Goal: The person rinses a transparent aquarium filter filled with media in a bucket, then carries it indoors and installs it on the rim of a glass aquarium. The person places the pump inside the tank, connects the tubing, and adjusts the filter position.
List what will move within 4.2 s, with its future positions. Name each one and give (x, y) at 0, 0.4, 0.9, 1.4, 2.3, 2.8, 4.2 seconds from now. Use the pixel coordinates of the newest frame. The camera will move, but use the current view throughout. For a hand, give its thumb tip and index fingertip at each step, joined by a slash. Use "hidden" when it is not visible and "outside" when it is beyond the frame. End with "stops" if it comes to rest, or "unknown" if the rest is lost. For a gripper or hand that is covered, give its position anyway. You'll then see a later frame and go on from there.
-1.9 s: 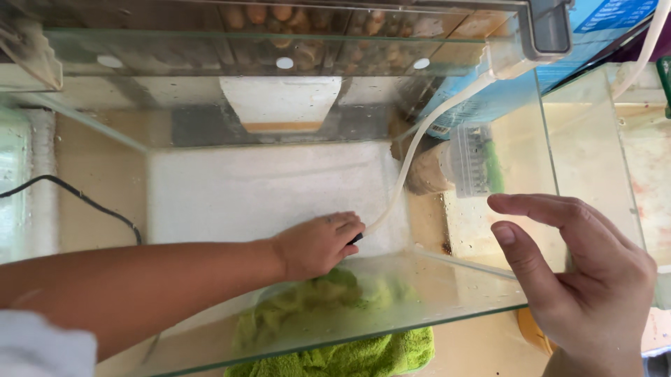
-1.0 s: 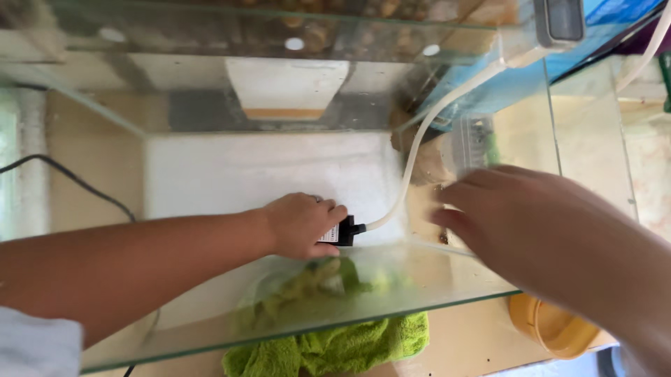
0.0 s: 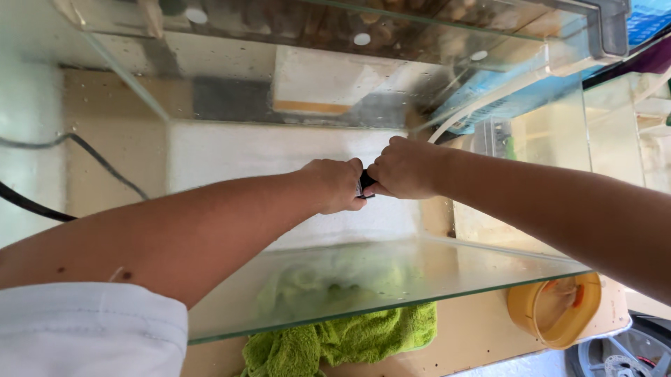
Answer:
small black aquarium pump: (363, 185) (367, 185) (363, 183) (363, 184) (388, 207) (384, 219) (384, 219)
translucent white pump tubing: (436, 135) (440, 138) (448, 136) (443, 140) (455, 149) stops
left hand: (360, 205)/(347, 177) (361, 205)/(347, 178) (363, 203)/(349, 171) (364, 200)/(348, 174) (348, 235)/(344, 207) (424, 196)/(410, 178) (428, 157)/(423, 144)
right hand: (369, 194)/(386, 187) (370, 192)/(390, 186) (373, 187)/(386, 176) (373, 186)/(389, 179) (517, 219)/(505, 185) (557, 202)/(546, 188) (564, 199)/(553, 182)

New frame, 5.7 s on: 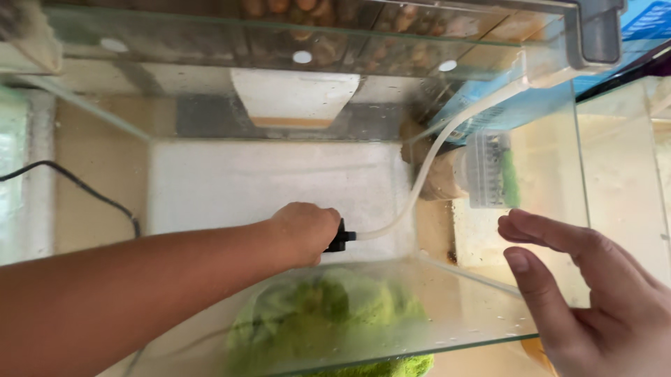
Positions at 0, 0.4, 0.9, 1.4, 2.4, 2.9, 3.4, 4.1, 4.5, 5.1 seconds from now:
small black aquarium pump: (332, 237) (330, 240) (318, 240) stops
black power cord with plug: (46, 162) (46, 162) (46, 162) (46, 162) (46, 162) (109, 235) outside outside outside outside
left hand: (314, 253)/(322, 236) (308, 263)/(317, 244) (313, 256)/(316, 233) (312, 255)/(316, 234) (278, 258)/(270, 234) (160, 228)/(140, 227) outside outside (36, 370)/outside outside
right hand: (517, 244)/(522, 215) (517, 243)/(525, 213) (522, 244)/(525, 218) (522, 243)/(525, 215) (521, 240)/(519, 218) (514, 238)/(516, 216) (493, 358)/(497, 365) outside outside outside

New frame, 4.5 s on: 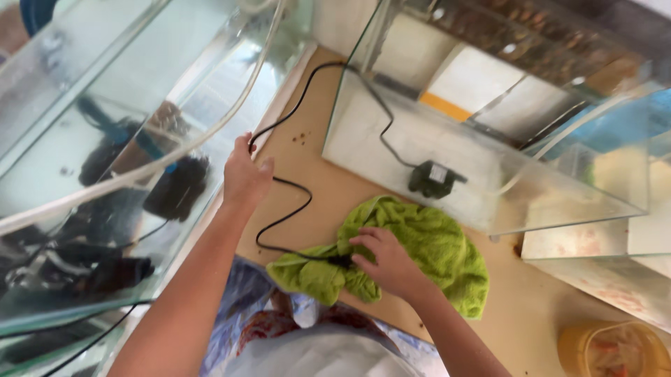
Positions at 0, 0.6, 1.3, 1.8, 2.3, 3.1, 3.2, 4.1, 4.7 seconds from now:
black power cord with plug: (255, 137) (282, 179) (294, 187) (302, 181) (288, 184) (298, 156) (301, 150) stops
green towel: (398, 251) (398, 251) (398, 251) (398, 251) (398, 251) (408, 252) (409, 251) (331, 228) (374, 232)
left hand: (269, 159)/(251, 137) (235, 202)/(225, 184) (235, 304)/(224, 290) (232, 300)/(218, 284) (263, 286)/(269, 265) (285, 268)/(279, 244) (296, 269)/(292, 250) (287, 280)/(274, 250) (318, 267)/(331, 239)
right hand: (356, 260)/(354, 242) (304, 265)/(304, 253) (247, 260)/(250, 255) (251, 294)/(257, 266) (274, 274)/(273, 258) (315, 268)/(339, 232) (316, 266)/(339, 232) (280, 233)/(313, 197) (373, 240)/(405, 228)

